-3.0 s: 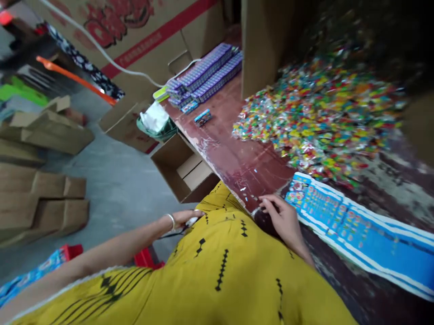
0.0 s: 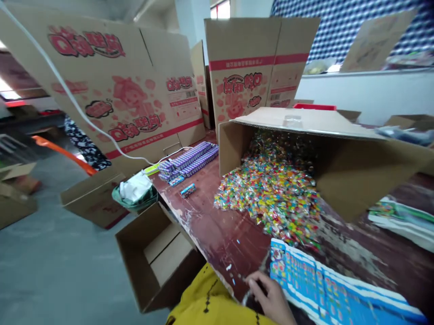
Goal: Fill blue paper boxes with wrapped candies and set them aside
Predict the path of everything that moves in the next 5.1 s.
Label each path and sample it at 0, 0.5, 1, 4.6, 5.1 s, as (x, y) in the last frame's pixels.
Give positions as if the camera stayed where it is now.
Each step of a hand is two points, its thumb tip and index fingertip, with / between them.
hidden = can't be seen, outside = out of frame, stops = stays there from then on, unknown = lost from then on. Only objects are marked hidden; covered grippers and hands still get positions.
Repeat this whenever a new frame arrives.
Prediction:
large open cardboard carton: (298, 153) (298, 153) (298, 153) (326, 156) (323, 157)
right hand: (251, 279)/(248, 286) outside/(287, 319) (309, 275)/(300, 276) unknown

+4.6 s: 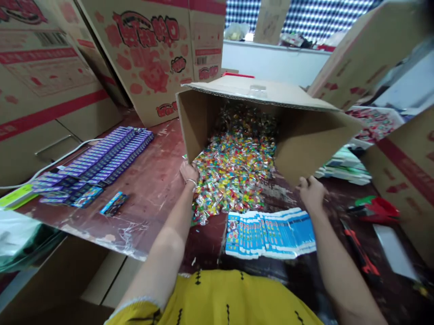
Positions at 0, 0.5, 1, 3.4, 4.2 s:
pile of wrapped candies: (236, 167) (236, 167) (237, 168) (218, 166) (243, 168)
left hand: (192, 163)/(193, 163) (195, 167)/(195, 166) (209, 222)/(201, 192) (186, 151)/(192, 160) (215, 158)/(214, 155)

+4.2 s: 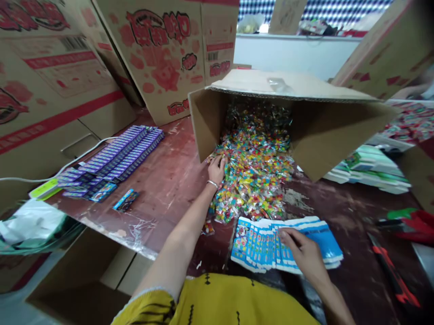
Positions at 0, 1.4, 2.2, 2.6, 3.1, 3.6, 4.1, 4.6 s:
blue paper box: (240, 241) (240, 241) (243, 230) (247, 225) (237, 227) (244, 242) (239, 219) (238, 225)
right hand: (283, 236)/(280, 233) (250, 222)/(248, 219) (249, 219)/(250, 221) (256, 215)/(257, 223) (260, 237)/(256, 234) (250, 247)/(246, 241) (249, 228)/(249, 215) (246, 224)/(244, 210)

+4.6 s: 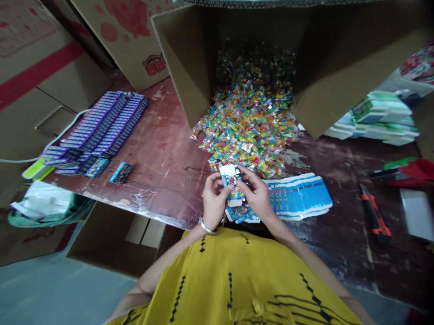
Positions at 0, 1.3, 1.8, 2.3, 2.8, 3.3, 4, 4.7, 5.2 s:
blue paper box: (232, 185) (236, 193) (233, 198) (212, 181) (220, 179) (231, 181) (234, 184) (233, 188) (227, 184)
wrapped candy: hidden hidden hidden (240, 155) (249, 155) (234, 168) hidden hidden hidden
left hand: (233, 186)/(224, 175) (236, 193)/(229, 179) (234, 191)/(233, 182) (206, 187)/(202, 178) (221, 188)/(219, 178) (229, 189)/(231, 180) (235, 187)/(231, 176) (233, 191)/(229, 172) (228, 184)/(223, 173)
right hand: (239, 182)/(237, 170) (236, 179)/(240, 180) (237, 186)/(237, 186) (243, 162)/(237, 156) (252, 156)/(249, 155) (237, 170)/(231, 170) (239, 176)/(240, 176) (234, 175)/(237, 179) (228, 199)/(226, 169)

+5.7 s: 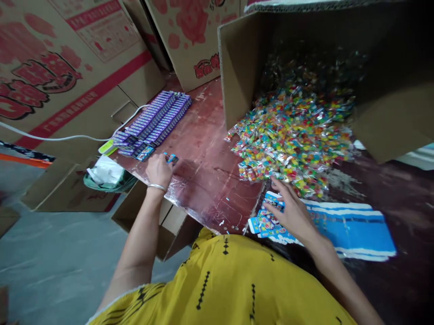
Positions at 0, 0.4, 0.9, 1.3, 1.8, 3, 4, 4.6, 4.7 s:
blue paper box: (165, 158) (159, 157) (142, 154) (144, 152) (150, 152) (166, 143) stops
blue paper box: (264, 223) (264, 223) (264, 223) (264, 223) (264, 223) (268, 214) (270, 210) (266, 200) (267, 201)
blue paper box: (172, 160) (166, 157) (149, 152) (149, 151) (154, 152) (171, 146) stops
left hand: (172, 163)/(169, 160) (166, 160)/(160, 159) (150, 158)/(145, 154) (153, 155)/(146, 153) (157, 157)/(150, 150) (267, 230)/(263, 195) (273, 218)/(279, 210) (264, 202)/(256, 185) (264, 203)/(258, 182)
right hand: (268, 201)/(273, 177) (283, 206)/(288, 185) (283, 205)/(288, 187) (281, 205)/(285, 188) (281, 205)/(286, 187) (282, 201)/(279, 196) (275, 218)/(273, 205) (272, 198)/(273, 191) (271, 197)/(272, 188)

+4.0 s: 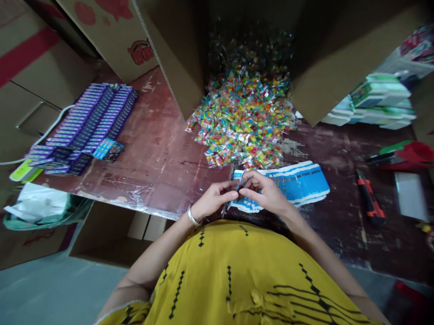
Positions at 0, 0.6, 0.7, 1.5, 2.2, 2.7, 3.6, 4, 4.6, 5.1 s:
blue paper box: (236, 188) (231, 180) (232, 181) (230, 188) (228, 191) (220, 186) (232, 174) stops
wrapped candy: hidden hidden hidden hidden hidden (249, 163) (234, 160) (232, 161) (229, 161) hidden
left hand: (240, 194)/(245, 186) (231, 183)/(221, 169) (231, 183)/(223, 166) (229, 185)/(219, 174) (228, 188)/(227, 173) (216, 181)/(208, 176) (234, 186)/(230, 178) (236, 183)/(231, 177) (232, 179)/(228, 174) (234, 180)/(227, 165)
right hand: (242, 193)/(239, 183) (237, 176)/(237, 171) (236, 176)/(236, 168) (232, 174)/(235, 172) (231, 176)/(233, 179) (252, 164)/(255, 162) (240, 158)/(237, 159) (238, 157)/(237, 159) (235, 165)/(229, 161) (235, 171)/(234, 167)

